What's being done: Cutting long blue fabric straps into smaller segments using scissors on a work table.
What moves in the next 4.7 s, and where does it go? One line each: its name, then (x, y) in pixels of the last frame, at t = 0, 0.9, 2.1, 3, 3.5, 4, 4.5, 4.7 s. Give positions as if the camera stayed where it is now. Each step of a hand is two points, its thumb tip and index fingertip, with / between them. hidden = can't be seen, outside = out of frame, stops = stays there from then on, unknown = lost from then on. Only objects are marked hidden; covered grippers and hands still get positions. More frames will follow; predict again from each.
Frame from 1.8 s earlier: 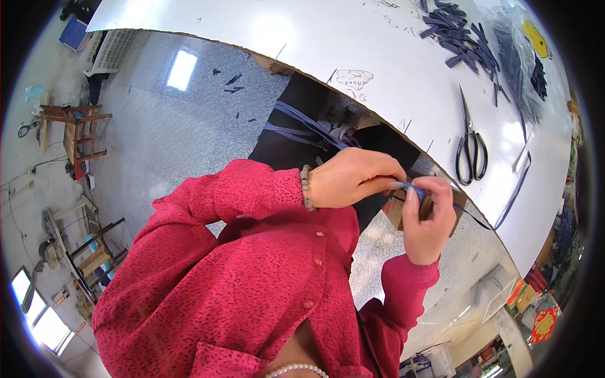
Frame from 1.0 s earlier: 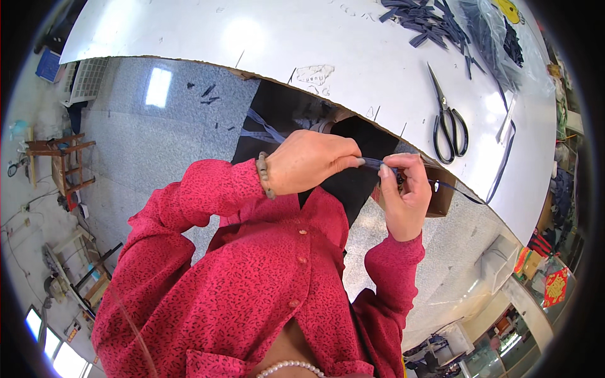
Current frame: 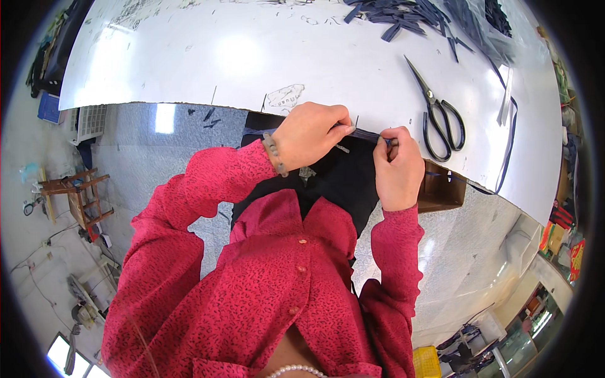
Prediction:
black-handled scissors: (436, 110) (436, 110) (436, 107) (351, 196) (349, 198) (349, 186) (351, 180) (354, 180)
bunch of long blue fabric straps: (365, 136) (348, 128) (358, 130) (357, 129) (359, 130) (363, 131) (351, 128) (349, 125)
left hand: (350, 130)/(344, 128) (338, 122)/(336, 124) (343, 122)/(339, 124) (339, 122)/(336, 125) (344, 121)/(341, 124) stops
right hand: (382, 142)/(388, 134) (332, 168)/(344, 152) (448, 135)/(453, 109) (344, 222)/(337, 192) (346, 215)/(339, 189) (334, 189)/(343, 180) (337, 181)/(348, 182) (341, 180)/(350, 180)

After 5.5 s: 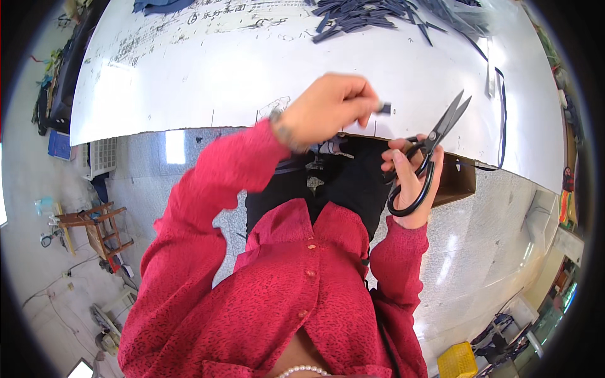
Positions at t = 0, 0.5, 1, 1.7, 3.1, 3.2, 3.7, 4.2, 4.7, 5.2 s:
black-handled scissors: (427, 149) (413, 143) (412, 146) (393, 147) (408, 156) (410, 155) (419, 149) (417, 142) (406, 140) (403, 155)
bunch of long blue fabric straps: (383, 109) (378, 148) (364, 158) (354, 163) (362, 174) (362, 174) (360, 164) (363, 159) (358, 141) (352, 130)
left hand: (374, 105)/(374, 111) (366, 145)/(367, 149) (351, 163)/(353, 143) (337, 169)/(336, 167) (346, 182)/(346, 172) (343, 181)/(344, 174) (334, 169)/(338, 157) (337, 166)/(340, 158) (334, 139)/(332, 136) (333, 127)/(330, 129)
right hand: (397, 151)/(417, 138) (378, 153)/(402, 132) (379, 162)/(402, 135) (368, 168)/(385, 135) (371, 175)/(397, 143) (374, 177)/(401, 142) (381, 166)/(408, 135) (383, 158)/(407, 131) (380, 148)/(402, 129) (379, 155)/(404, 146)

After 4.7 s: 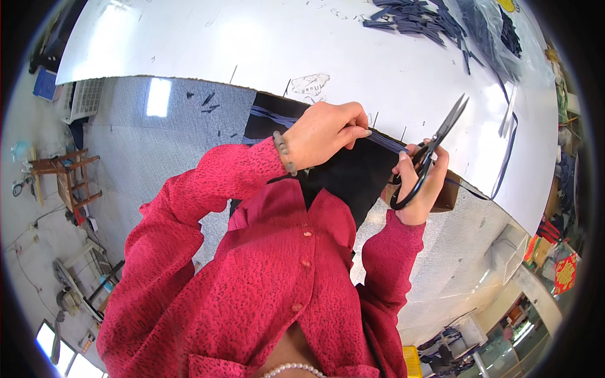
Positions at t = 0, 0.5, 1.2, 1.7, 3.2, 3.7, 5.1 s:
black-handled scissors: (428, 153) (420, 165) (374, 174) (360, 188) (397, 176) (424, 172) (432, 161)
bunch of long blue fabric straps: (384, 141) (380, 128) (376, 125) (380, 128) (373, 145) (375, 160) (382, 139)
left hand: (363, 132)/(361, 129) (363, 119)/(358, 120) (361, 119)/(355, 119) (364, 118)/(359, 121) (367, 140)/(363, 143) (359, 157)/(358, 158) (360, 131)/(358, 131)
right hand: (402, 154)/(426, 142) (400, 160)/(422, 157) (365, 173)/(370, 167) (353, 197)/(349, 184) (369, 182)/(382, 165) (387, 167)/(413, 153) (402, 152)/(426, 147)

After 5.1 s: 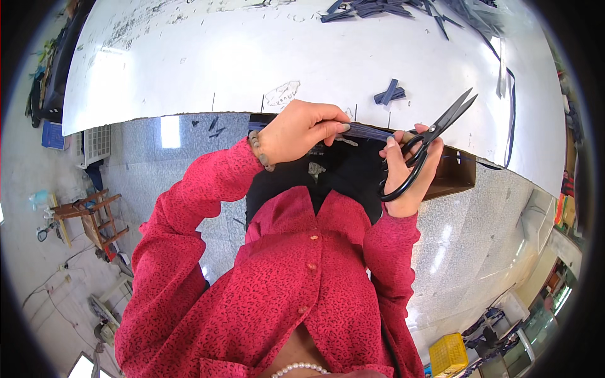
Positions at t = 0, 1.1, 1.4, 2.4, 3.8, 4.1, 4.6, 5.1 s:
black-handled scissors: (425, 142) (366, 168) (367, 173) (355, 166) (430, 138) (419, 139) (434, 112) (446, 96)
bunch of long blue fabric straps: (367, 131) (359, 119) (360, 119) (364, 119) (387, 127) (381, 138) (366, 119) (367, 130)
left hand: (341, 128)/(341, 129) (343, 114)/(338, 118) (346, 115)/(341, 121) (348, 115)/(340, 122) (372, 128)/(383, 122) (367, 141)/(386, 127) (355, 123)/(372, 104) (357, 133)/(359, 125)
right hand: (391, 140)/(416, 128) (353, 168)/(354, 164) (351, 179)/(356, 169) (345, 164)/(345, 166) (392, 142)/(414, 122) (385, 146)/(403, 125) (425, 126)/(450, 111) (387, 139)/(387, 136)

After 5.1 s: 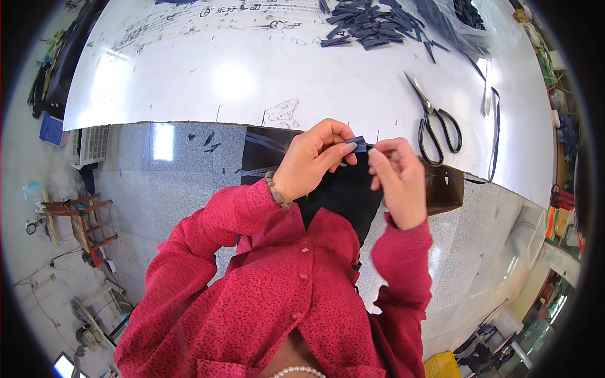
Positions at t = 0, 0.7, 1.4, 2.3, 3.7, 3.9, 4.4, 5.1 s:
bunch of long blue fabric straps: (357, 145) (347, 147) (336, 147) (311, 142) (340, 161) (342, 162) (339, 152) (343, 154)
left hand: (348, 147)/(351, 140) (339, 135)/(354, 146) (328, 126)/(336, 130) (317, 150)/(333, 137) (329, 163)/(331, 151) (327, 160)/(335, 153) (276, 145)/(284, 152) (332, 163)/(330, 161)
right hand: (375, 153)/(375, 150) (359, 153)/(359, 152) (358, 147)/(357, 148) (332, 190)/(333, 187) (352, 161)/(354, 156) (354, 161)/(356, 156) (372, 147)/(375, 146) (350, 155)/(355, 144)

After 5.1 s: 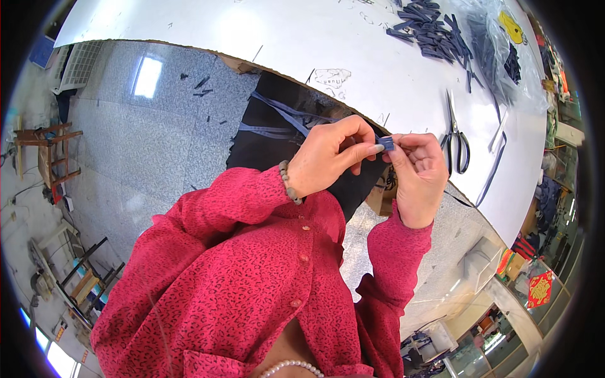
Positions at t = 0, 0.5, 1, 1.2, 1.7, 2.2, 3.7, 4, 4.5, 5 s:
bunch of long blue fabric straps: (386, 144) (384, 142) (386, 146) (390, 150) (407, 137) (402, 138) (371, 151) (368, 149) (378, 153) (388, 156)
left hand: (374, 148)/(369, 146) (374, 149)/(370, 145) (373, 145)/(369, 143) (374, 149)/(372, 148) (391, 148)/(401, 132) (379, 143)/(376, 133) (356, 153)/(348, 158) (349, 140)/(350, 144) (355, 151)/(354, 143) (364, 171)/(367, 154)
right hand: (392, 147)/(401, 139) (393, 145)/(400, 139) (394, 154)/(407, 143) (402, 156)/(417, 142) (426, 146)/(439, 134) (417, 144)/(429, 137) (384, 156)/(389, 148) (389, 155)/(396, 151) (398, 163)/(406, 159) (407, 175)/(412, 167)

